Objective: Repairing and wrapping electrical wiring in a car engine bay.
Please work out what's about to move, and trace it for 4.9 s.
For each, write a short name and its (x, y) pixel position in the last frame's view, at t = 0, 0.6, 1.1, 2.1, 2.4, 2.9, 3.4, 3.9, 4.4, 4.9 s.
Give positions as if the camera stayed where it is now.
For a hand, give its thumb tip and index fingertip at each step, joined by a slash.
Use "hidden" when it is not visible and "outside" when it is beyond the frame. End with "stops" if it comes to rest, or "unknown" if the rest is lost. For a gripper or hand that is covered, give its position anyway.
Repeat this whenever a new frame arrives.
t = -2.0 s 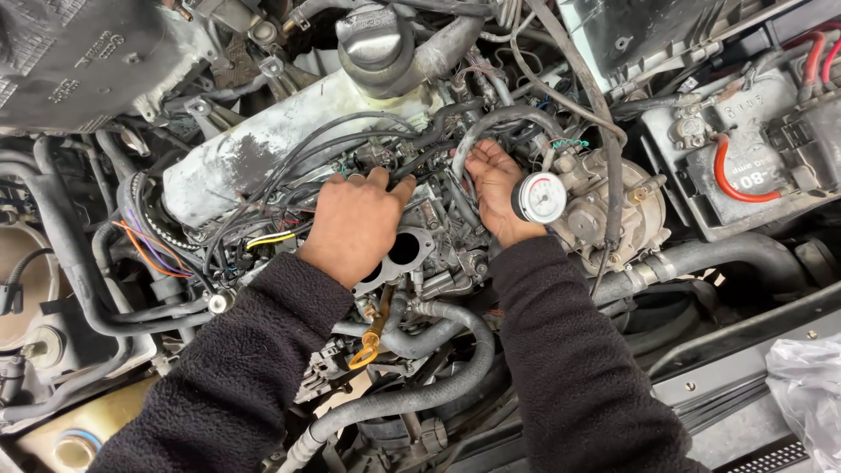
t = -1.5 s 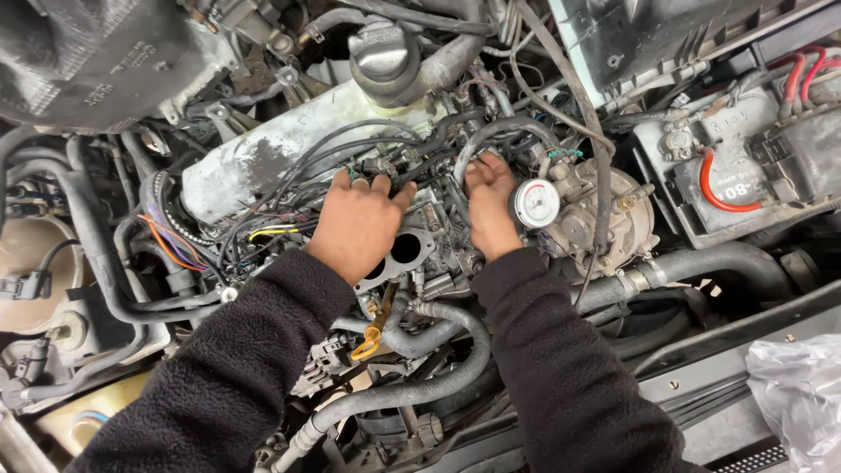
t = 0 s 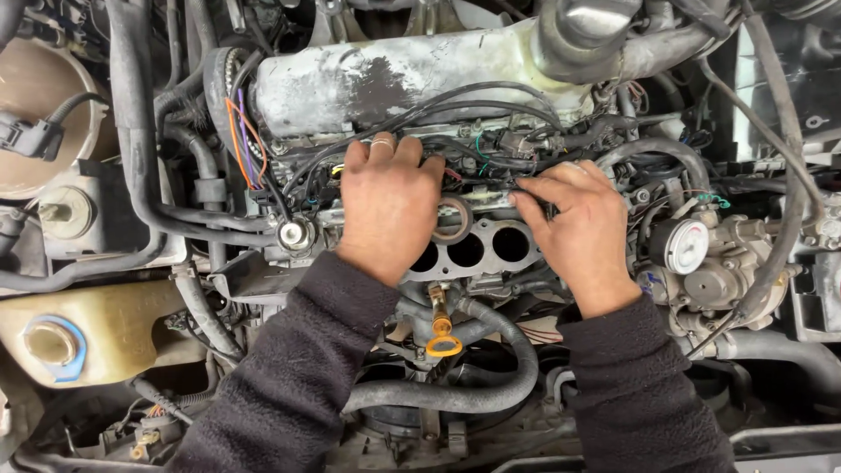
wiring harness with multicolored wires: (457, 176) (479, 182) (490, 179) (510, 175) (510, 177) (492, 180) (482, 184) (480, 187) (500, 174) (492, 170)
left hand: (428, 177)/(433, 168) (471, 185)/(446, 179) (462, 181)/(454, 177) (479, 170)/(487, 173) (473, 176)/(487, 176) (463, 172)/(489, 171) (466, 180)/(478, 176) (467, 173)/(473, 173) (475, 203)/(469, 190) (491, 237)/(479, 181)

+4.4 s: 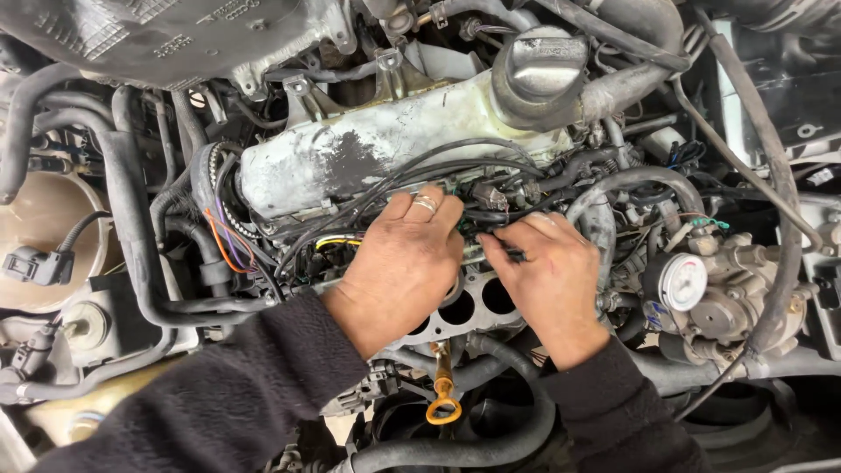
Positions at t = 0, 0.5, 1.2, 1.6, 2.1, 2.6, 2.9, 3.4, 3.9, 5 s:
roll of black electrical tape: (453, 288) (441, 281) (424, 271) (421, 279) (423, 278) (422, 281) (426, 284) (454, 293) (433, 269) (454, 256)
wiring harness with multicolored wires: (469, 233) (460, 230) (433, 234) (435, 236) (439, 232) (435, 243) (439, 246) (441, 234) (439, 234) (435, 223)
left hand: (446, 266)/(440, 253) (468, 297)/(448, 243) (446, 306)/(419, 282) (438, 315)/(415, 293) (437, 316)/(417, 294) (435, 314)/(415, 279) (440, 317)/(415, 288) (466, 330)/(449, 303) (446, 308)/(438, 279) (470, 262)/(459, 257)
right hand: (484, 235)/(502, 236) (481, 237)/(499, 237) (478, 233)/(498, 238) (482, 237)/(501, 243) (483, 235)/(504, 245) (462, 258)/(457, 239) (461, 251)/(453, 240) (464, 241)/(458, 228) (460, 246)/(454, 233) (466, 233)/(453, 212)

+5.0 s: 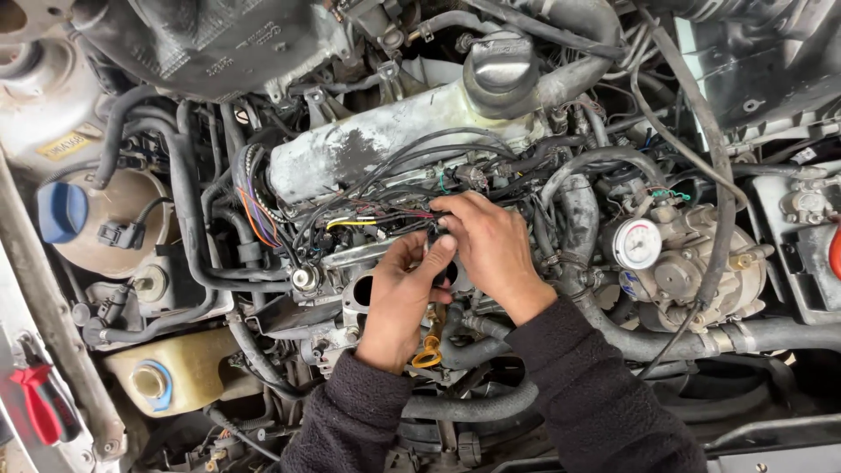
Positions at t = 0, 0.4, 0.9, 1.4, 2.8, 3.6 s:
roll of black electrical tape: (438, 242) (426, 227) (419, 200) (432, 183) hidden hidden
left hand: (449, 245)/(445, 243) (434, 232)/(416, 217) (428, 242)/(420, 228) (409, 225)/(414, 239) (454, 246)/(466, 245) (438, 207)/(430, 221)
right hand: (447, 221)/(436, 204) (447, 213)/(438, 187) (437, 206)/(435, 180) (452, 197)/(460, 187) (459, 216)/(460, 203) (457, 205)/(458, 214)

